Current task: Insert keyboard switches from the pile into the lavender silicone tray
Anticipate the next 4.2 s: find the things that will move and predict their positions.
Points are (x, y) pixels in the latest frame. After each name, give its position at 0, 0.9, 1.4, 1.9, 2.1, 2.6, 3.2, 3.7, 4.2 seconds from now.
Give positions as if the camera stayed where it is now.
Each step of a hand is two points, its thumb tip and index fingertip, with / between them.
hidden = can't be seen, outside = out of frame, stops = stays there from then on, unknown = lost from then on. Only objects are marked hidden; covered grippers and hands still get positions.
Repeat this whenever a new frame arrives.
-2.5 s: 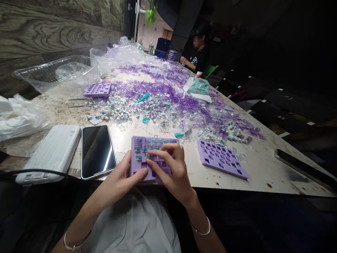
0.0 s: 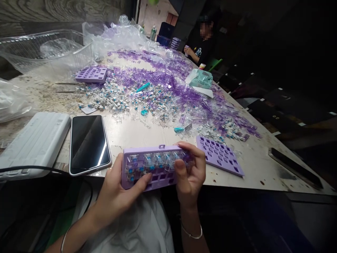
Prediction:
lavender silicone tray with switches: (156, 167) (155, 168) (154, 166) (155, 169) (147, 173) (129, 153) (140, 162) (140, 166) (140, 170)
left hand: (146, 174)/(141, 159) (144, 169)/(138, 160) (144, 166)/(133, 155) (142, 168)/(139, 157) (135, 167)/(133, 153) (131, 165)/(118, 142) (142, 171)/(125, 159) (149, 180)/(123, 158) (141, 181)/(126, 162)

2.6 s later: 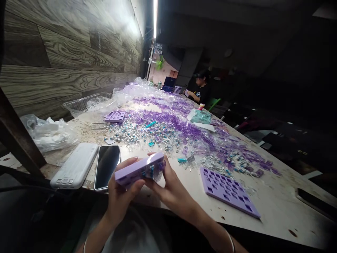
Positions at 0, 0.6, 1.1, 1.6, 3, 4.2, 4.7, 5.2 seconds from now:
lavender silicone tray with switches: (140, 171) (147, 180) (147, 182) (147, 183) (155, 196) (148, 199) (146, 206) (146, 209)
blue-stem keyboard switch: hidden hidden hidden hidden hidden (135, 197) (131, 203) (131, 206)
left hand: (141, 179)/(133, 163) (148, 186)/(137, 176) (153, 191)/(136, 174) (147, 194)/(138, 176) (154, 205)/(153, 197) (141, 200)/(136, 190) (135, 197)/(132, 188) (137, 202)/(132, 190)
right hand: (144, 177)/(149, 156) (144, 181)/(152, 170) (147, 187)/(160, 165) (158, 198)/(159, 165) (151, 205)/(164, 187) (141, 139)/(133, 143) (147, 140)/(144, 139) (146, 140)/(144, 140)

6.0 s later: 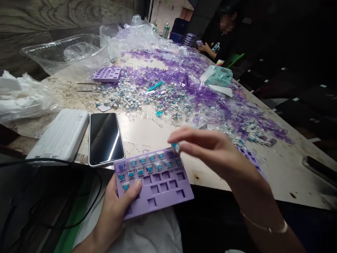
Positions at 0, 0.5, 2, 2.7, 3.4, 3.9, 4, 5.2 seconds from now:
lavender silicone tray with switches: (153, 181) (151, 184) (150, 182) (151, 183) (150, 181) (151, 182) (154, 187) (151, 189)
blue-stem keyboard switch: (175, 147) (154, 192) (151, 179) (150, 182) (150, 181) hidden hidden hidden
left hand: (141, 176)/(137, 166) (140, 182)/(137, 171) (138, 173)/(136, 162) (138, 175)/(137, 162) (147, 180)/(139, 166) (150, 192)/(140, 172) (152, 196)/(142, 175) unknown
right hand: (177, 144)/(172, 144) (161, 193)/(151, 187) (163, 186)/(147, 177) (158, 180)/(149, 179) (157, 182)/(149, 181) (164, 196)/(155, 187) (168, 206)/(201, 170) (153, 195)/(188, 161)

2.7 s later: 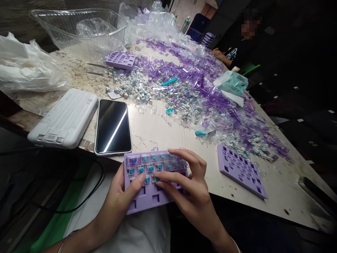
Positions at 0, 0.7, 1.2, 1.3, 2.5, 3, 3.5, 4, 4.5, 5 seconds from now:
lavender silicone tray with switches: (156, 181) (156, 178) (158, 180) (160, 185) (158, 187) (156, 187) (160, 180) (162, 185) (150, 173) (157, 182)
left hand: (145, 170)/(142, 156) (155, 177)/(145, 161) (156, 189)/(147, 167) (158, 193)/(149, 171) unknown
right hand: (164, 178)/(156, 176) (163, 180)/(156, 178) (170, 195)/(165, 186) (174, 207)/(220, 177) (159, 193)/(201, 164) (151, 193)/(192, 158) (152, 185)/(195, 162) (156, 187)/(198, 162) (177, 184)/(190, 153) (189, 176)/(191, 151)

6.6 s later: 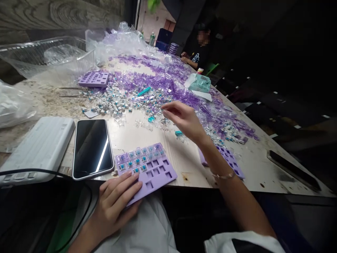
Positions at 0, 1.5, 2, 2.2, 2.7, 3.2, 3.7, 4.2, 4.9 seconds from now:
right hand: (161, 115)/(156, 114) (120, 102)/(117, 102) (131, 103)/(124, 102) (123, 101)/(120, 101) (126, 106)/(125, 105) (126, 105)/(128, 104) (117, 110)/(117, 107) (115, 112)/(116, 109) (120, 102)/(128, 111)

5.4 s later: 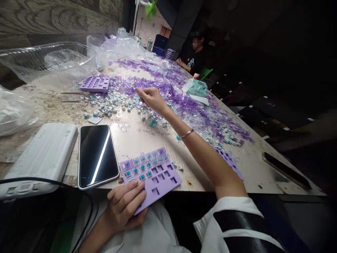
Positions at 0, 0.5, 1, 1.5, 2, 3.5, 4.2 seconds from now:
handful of keyboard switches: (142, 98) (177, 144) (178, 159) (181, 155) stops
blue-stem keyboard switch: hidden hidden hidden (185, 157) (185, 152) (157, 171) (156, 170)
left hand: (141, 202)/(146, 195) (141, 200)/(146, 195) (141, 198)/(145, 195) (140, 198)/(144, 194) (140, 198)/(144, 194) (145, 204)/(148, 195) (155, 198)/(154, 183)
right hand: (133, 88)/(145, 104) (174, 123)/(173, 142) (165, 141)/(168, 150) (187, 156)/(183, 150) (182, 155)/(183, 154) (162, 170)/(156, 169) (164, 170)/(154, 168)

